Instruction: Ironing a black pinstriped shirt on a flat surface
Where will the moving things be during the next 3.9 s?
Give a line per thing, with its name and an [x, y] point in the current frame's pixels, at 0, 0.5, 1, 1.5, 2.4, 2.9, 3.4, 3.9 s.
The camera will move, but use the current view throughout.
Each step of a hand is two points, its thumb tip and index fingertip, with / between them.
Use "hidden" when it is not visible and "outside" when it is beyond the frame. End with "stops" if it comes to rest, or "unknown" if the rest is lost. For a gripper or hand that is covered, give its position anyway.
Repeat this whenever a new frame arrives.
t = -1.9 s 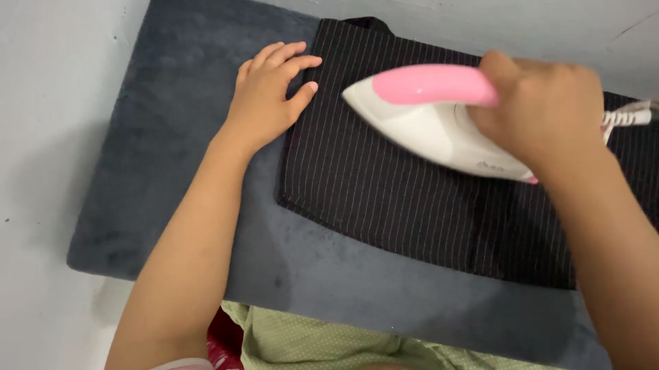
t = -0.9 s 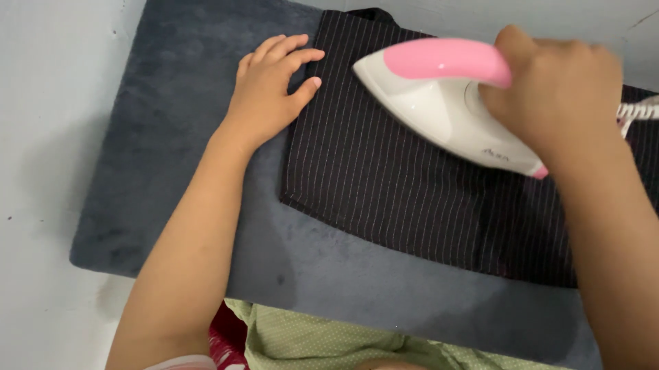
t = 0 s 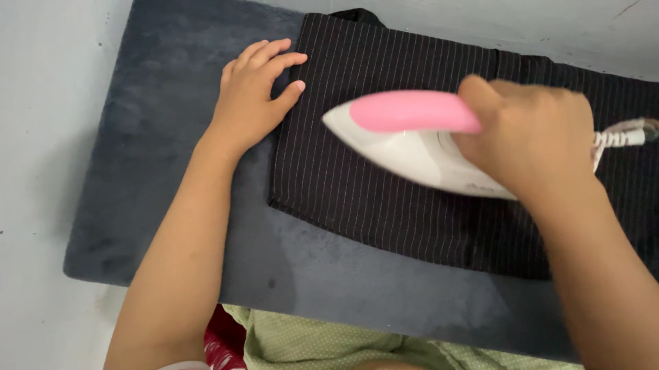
white and pink electric iron: [430, 140] [435, 161] [425, 205] [430, 176] [375, 210] [375, 217] [344, 199] [350, 212]
right hand: [464, 109]/[482, 118] [463, 137]/[480, 141] [464, 205]/[475, 197] [463, 161]/[478, 160] [406, 213]/[415, 202] [410, 224]/[417, 216] [369, 198]/[379, 189] [374, 222]/[379, 201]

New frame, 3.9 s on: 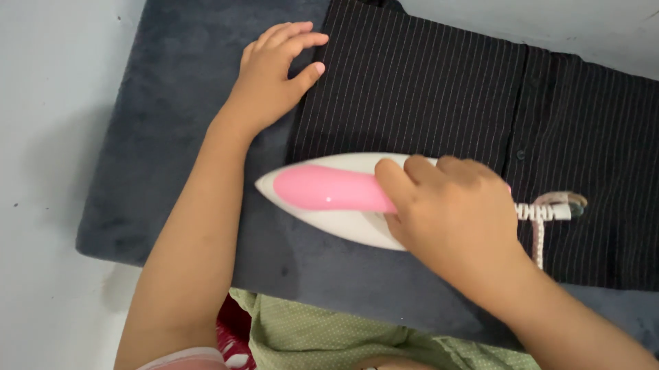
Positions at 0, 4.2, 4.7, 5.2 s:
white and pink electric iron: [369, 198] hidden [427, 59] [407, 36]
left hand: [319, 70]/[322, 40] [315, 73]/[320, 52] [312, 73]/[314, 51] [301, 45]/[302, 32]

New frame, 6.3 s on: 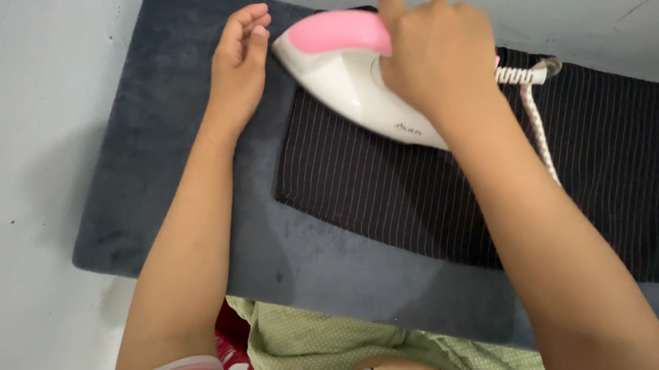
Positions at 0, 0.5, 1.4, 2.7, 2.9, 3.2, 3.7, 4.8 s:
white and pink electric iron: [369, 78] [346, 141] [344, 156] [436, 66] [448, 55] [433, 105] [438, 95] [427, 158]
left hand: [262, 28]/[265, 8] [262, 31]/[273, 21] [258, 28]/[269, 19] [303, 88]/[306, 69] stops
right hand: [402, 43]/[398, 15] [370, 119]/[375, 109] [369, 133]/[374, 126] unknown

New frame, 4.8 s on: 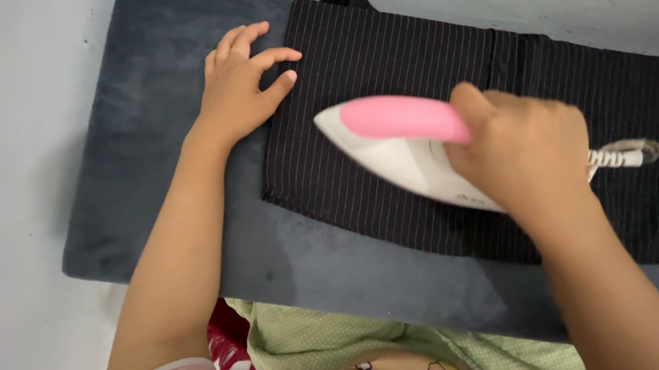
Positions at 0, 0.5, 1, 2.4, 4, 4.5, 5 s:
white and pink electric iron: [424, 146] [423, 174] [407, 249] [568, 224] [634, 46] outside outside
left hand: [291, 80]/[295, 61] [290, 81]/[292, 59] [288, 81]/[291, 61] [480, 71]/[475, 36] [492, 75]/[489, 39] [490, 74]/[486, 40] [487, 76]/[482, 43]
right hand: [460, 120]/[474, 125] [456, 156]/[469, 158] [433, 261]/[446, 247] [595, 232]/[625, 186] outside outside outside

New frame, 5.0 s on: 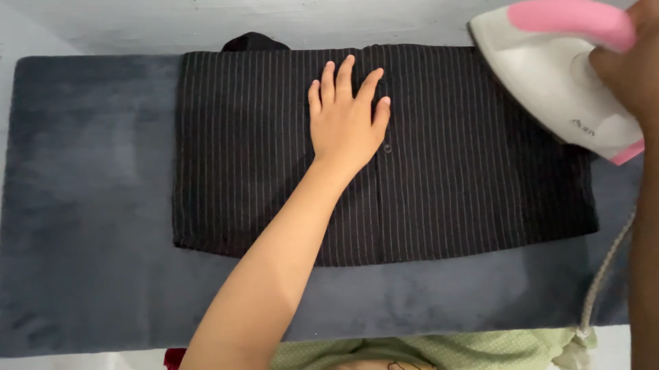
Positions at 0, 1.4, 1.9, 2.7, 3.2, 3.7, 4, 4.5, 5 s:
white and pink electric iron: [568, 74] [566, 119] [574, 172] [567, 175] [567, 169] [599, 91] [572, 88] [491, 84] [442, 83]
right hand: [594, 58]/[612, 40] [598, 99]/[623, 89] [609, 155]/[633, 154] [611, 158]/[634, 162] [629, 156]/[644, 160] [649, 80]/outside [633, 80]/outside [540, 68]/[563, 45] [494, 68]/[512, 31]

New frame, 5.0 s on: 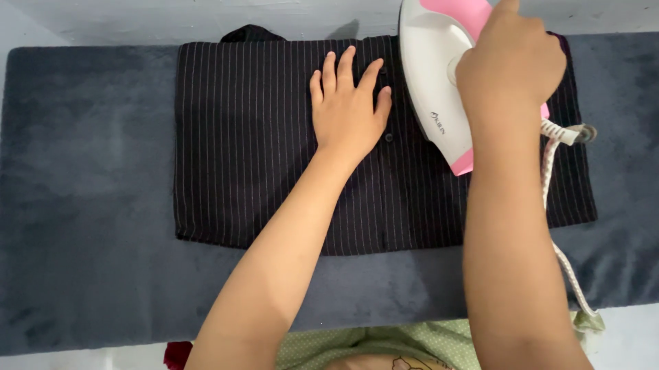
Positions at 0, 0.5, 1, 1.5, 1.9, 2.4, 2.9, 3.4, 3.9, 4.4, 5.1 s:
white and pink electric iron: [445, 72] [433, 70] [437, 123] [444, 180] [451, 225] [462, 160] [456, 190] [491, 198] [561, 157] [571, 150] [528, 212]
right hand: [496, 57]/[515, 19] [477, 59]/[499, 20] [464, 107]/[493, 94] [455, 181]/[497, 154] [471, 231]/[508, 206] [487, 151]/[519, 141] [485, 185]/[514, 187] [532, 190]/[554, 185] [602, 154]/[623, 141] [611, 148]/[634, 136] [563, 207]/[575, 196]

